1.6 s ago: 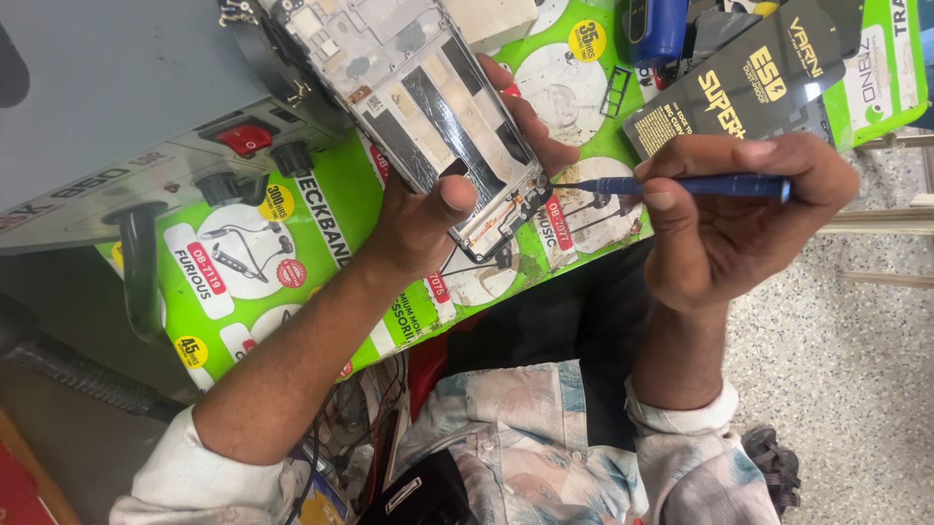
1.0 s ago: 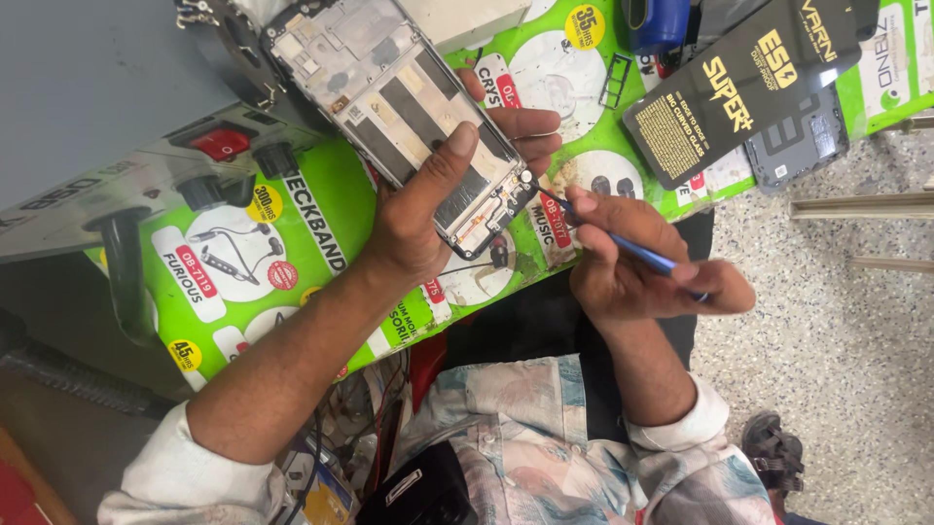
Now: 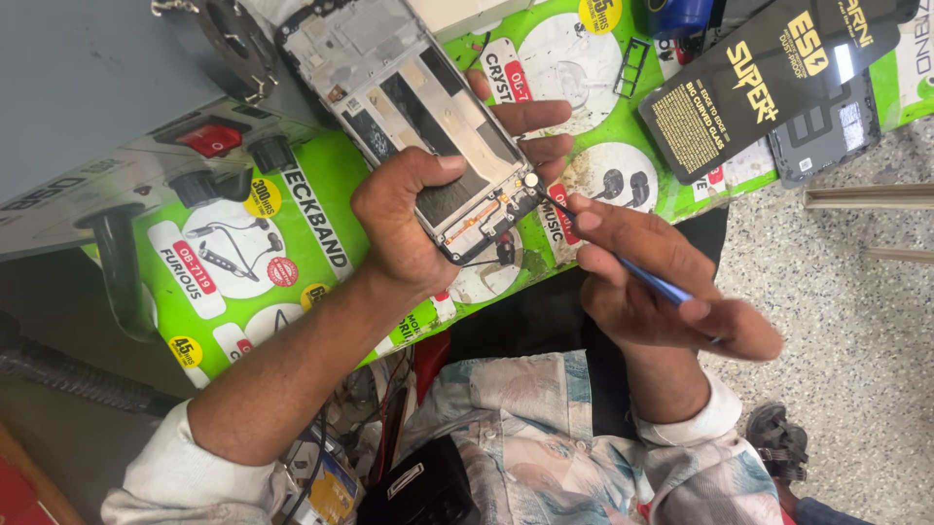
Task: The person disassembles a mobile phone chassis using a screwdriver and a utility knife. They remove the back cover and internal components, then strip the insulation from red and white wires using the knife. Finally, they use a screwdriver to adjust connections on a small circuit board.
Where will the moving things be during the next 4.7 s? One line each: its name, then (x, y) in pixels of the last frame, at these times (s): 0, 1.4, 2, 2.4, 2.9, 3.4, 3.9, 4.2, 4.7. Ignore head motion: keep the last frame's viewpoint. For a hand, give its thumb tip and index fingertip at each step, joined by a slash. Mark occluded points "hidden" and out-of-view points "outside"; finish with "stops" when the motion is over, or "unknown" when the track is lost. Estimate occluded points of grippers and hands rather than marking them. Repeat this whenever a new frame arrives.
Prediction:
phone chassis frame: (412, 114) (412, 132) (420, 138) (421, 136) (416, 128) (419, 129) (418, 127) (418, 129) (430, 135)
blue precision screwdriver: (636, 268) (630, 272) (658, 243) (718, 187) (672, 231) (681, 232) (665, 234) (675, 229) (706, 165)
left hand: (441, 159)/(496, 75) (446, 176)/(497, 98) (449, 180)/(504, 102) (473, 188)/(506, 102) (475, 181)/(498, 97) (471, 182)/(499, 97) (472, 180)/(495, 97) (472, 184)/(497, 103) (491, 192)/(509, 96)
right hand: (589, 245)/(690, 279) (591, 274)/(694, 293) (631, 241)/(720, 245) (726, 193)/(849, 165) (640, 205)/(732, 234) (662, 219)/(748, 237) (635, 216)/(728, 249) (654, 231)/(745, 240) (680, 176)/(794, 127)

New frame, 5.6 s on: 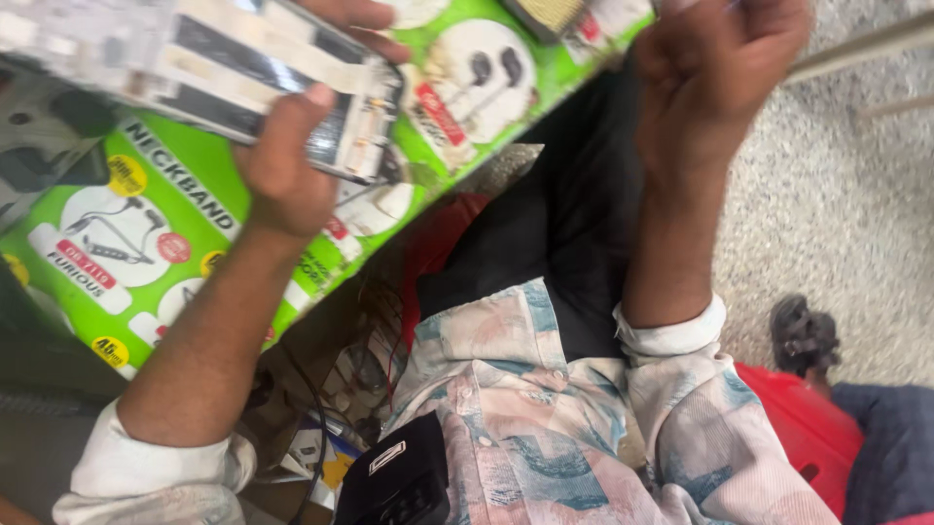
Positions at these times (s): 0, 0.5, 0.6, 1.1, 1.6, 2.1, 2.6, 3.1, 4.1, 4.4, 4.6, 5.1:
phone chassis frame: (212, 66) (197, 88) (203, 91) (259, 115) (252, 83) (353, 90) (373, 101) (363, 111) (368, 24) (371, 22) (369, 20) (358, 27)
blue precision screwdriver: hidden hidden hidden (767, 71) (667, 42) outside outside outside outside outside outside outside
left hand: (317, 100)/(336, 8) (300, 138)/(272, 25) (309, 149)/(285, 28) (257, 158)/(352, 95) (135, 112)/(363, 83) (221, 111)/(402, 82) (267, 146)/(424, 120) (272, 180)/(429, 129) (333, 85)/(332, 70) (341, 84)/(334, 91) (339, 81)/(329, 90) (332, 72)/(321, 99)
right hand: (675, 5)/(689, 12) (557, 70)/(565, 65) (572, 54)/(573, 50) (739, 24)/outside outside (422, 63)/(425, 3) (433, 77)/(443, 39) (424, 78)/(431, 52) (434, 42)/(426, 6) (439, 41)/(431, 4) (435, 36)/(427, 0) (428, 29)/outside

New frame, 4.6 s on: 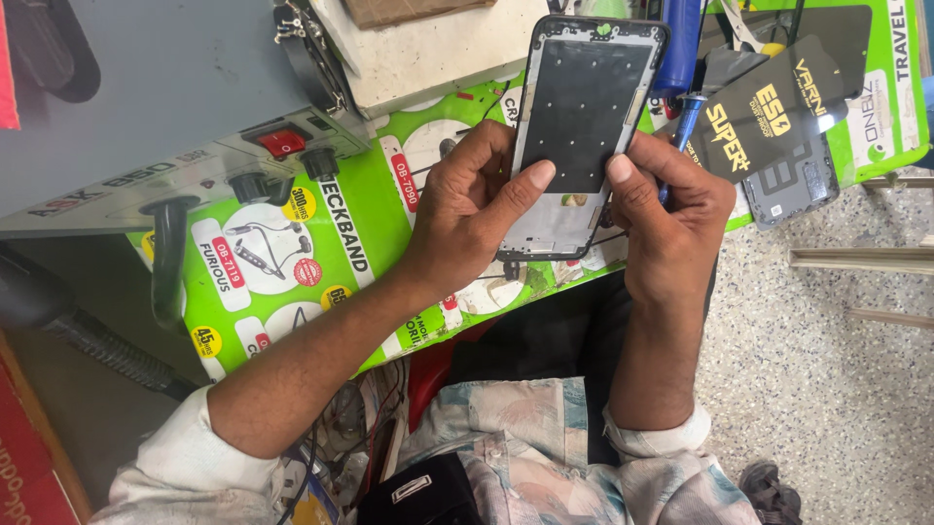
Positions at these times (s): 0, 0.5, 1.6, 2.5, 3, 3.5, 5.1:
phone chassis frame: (578, 139) (562, 138) (595, 214) (648, 239) (647, 232) (582, 261) (464, 215)
blue precision screwdriver: (677, 152) (662, 144) (710, 136) (673, 152) (677, 157) (683, 150) (524, 168)
left hand: (545, 173)/(531, 176) (540, 164)/(517, 177) (528, 232)/(559, 184) (543, 318)/(587, 255) (543, 299)/(582, 245) (559, 331)/(614, 165) (476, 119)/(454, 92)
right hand: (617, 164)/(616, 137) (608, 155)/(605, 130) (695, 173)/(663, 148) (702, 236)/(642, 232) (695, 226)/(648, 228) (705, 209)/(630, 202) unknown

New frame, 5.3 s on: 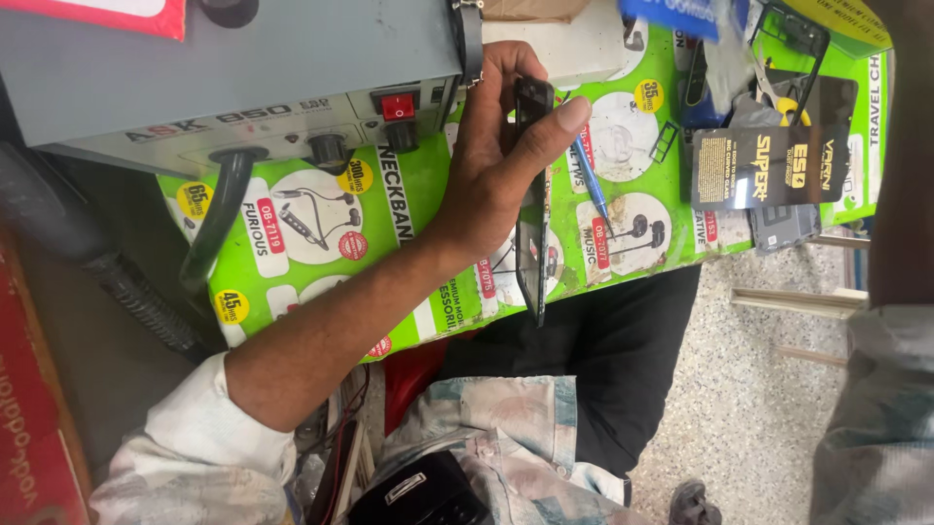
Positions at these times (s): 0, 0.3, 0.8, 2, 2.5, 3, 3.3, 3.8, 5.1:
phone chassis frame: (533, 204) (538, 212) (546, 226) (560, 227) (558, 228) (558, 228) (557, 231) (556, 233) (565, 226)
yellow utility knife: hidden (760, 94) (674, 271) (718, 314) (711, 319) (709, 318) (708, 313) (681, 277) (698, 294)
blue and white HD+ Combo box: (674, 12) (629, 102) stops
left hand: (570, 119)/(538, 93) (562, 129)/(530, 110) (542, 155)/(507, 135) (577, 207)/(519, 150) (580, 222)/(519, 154) (581, 223)/(521, 152) (585, 224)/(522, 157) (581, 215)/(524, 153) (586, 226)/(531, 159)
right hand: (762, 14)/outside (762, 116)/(766, 80) (697, 240)/(699, 191) (649, 299)/(657, 283) (622, 302)/(645, 294) (610, 293)/(633, 285) (609, 294)/(634, 284) (604, 286)/(616, 280) (601, 283)/(635, 282)

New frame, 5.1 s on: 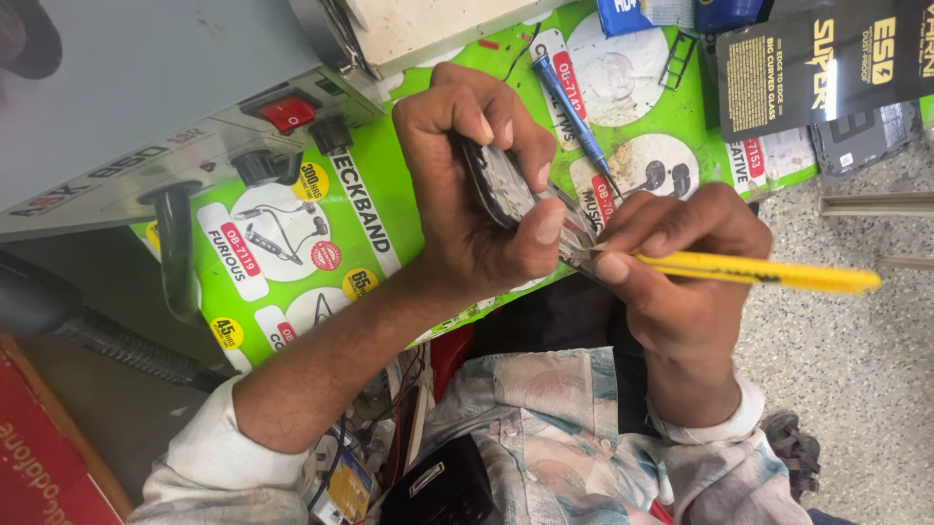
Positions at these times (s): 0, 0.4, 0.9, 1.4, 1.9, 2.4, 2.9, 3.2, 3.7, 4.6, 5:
yellow utility knife: (737, 270) (710, 236) (721, 259) (734, 274) (731, 264) (707, 257) (720, 271) (717, 274) (706, 265) (738, 303) (710, 258)
left hand: (562, 212)/(486, 130) (579, 219)/(501, 130) (557, 287)/(494, 136) (554, 309)/(494, 147) (561, 300)/(492, 146) (544, 311)/(488, 147) (551, 305)/(496, 146) (551, 296)/(497, 141) (551, 295)/(494, 142) (558, 289)/(507, 140) (551, 293)/(509, 140)
right hand: (609, 261)/(655, 257) (617, 256)/(655, 247) (604, 268)/(653, 262) (602, 275)/(654, 273) (609, 268)/(661, 264) (605, 277)/(649, 268) (616, 272)/(665, 266) (612, 277)/(661, 269) (605, 277)/(651, 267) (608, 283)/(662, 276) (607, 273)/(648, 262)

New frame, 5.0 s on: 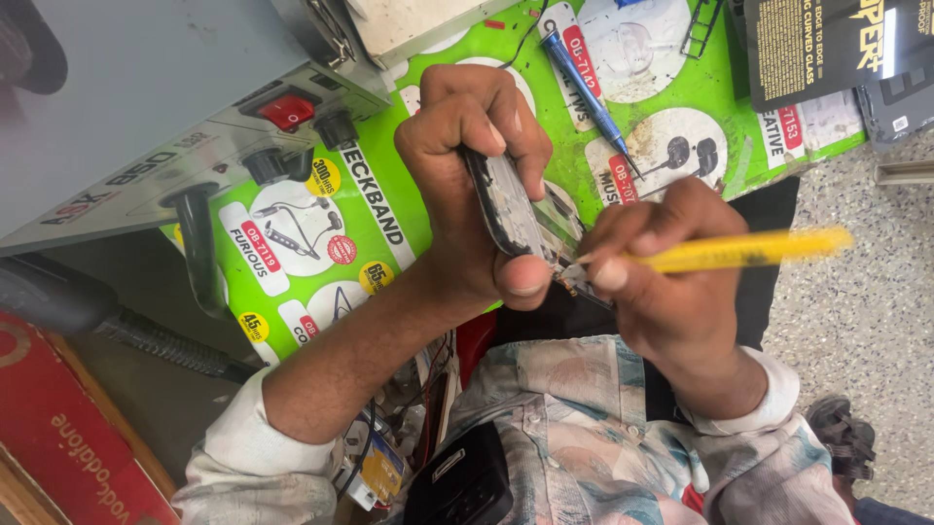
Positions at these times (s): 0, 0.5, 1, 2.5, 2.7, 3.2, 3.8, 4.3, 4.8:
phone chassis frame: (533, 223) (531, 231) (528, 218) (541, 232) (546, 237) (543, 236) (544, 241) (567, 257) (576, 270)
yellow utility knife: (715, 254) (691, 243) (728, 315) (735, 303) (683, 239) (728, 287) (723, 276) (743, 277) (751, 281)
left hand: (535, 293)/(494, 134) (522, 291)/(496, 139) (524, 269)/(497, 124) (526, 275)/(514, 132) (524, 271)/(521, 133) (524, 268)/(520, 135) (522, 258)/(524, 132) (539, 194)/(567, 162) (569, 160)/(586, 155)
right hand: (605, 270)/(649, 258) (601, 268)/(641, 254) (600, 290)/(660, 278) (609, 277)/(659, 267) (604, 261)/(642, 253) (604, 274)/(654, 273) (624, 267)/(668, 264) (642, 250)/(681, 244) (644, 249)/(689, 235)

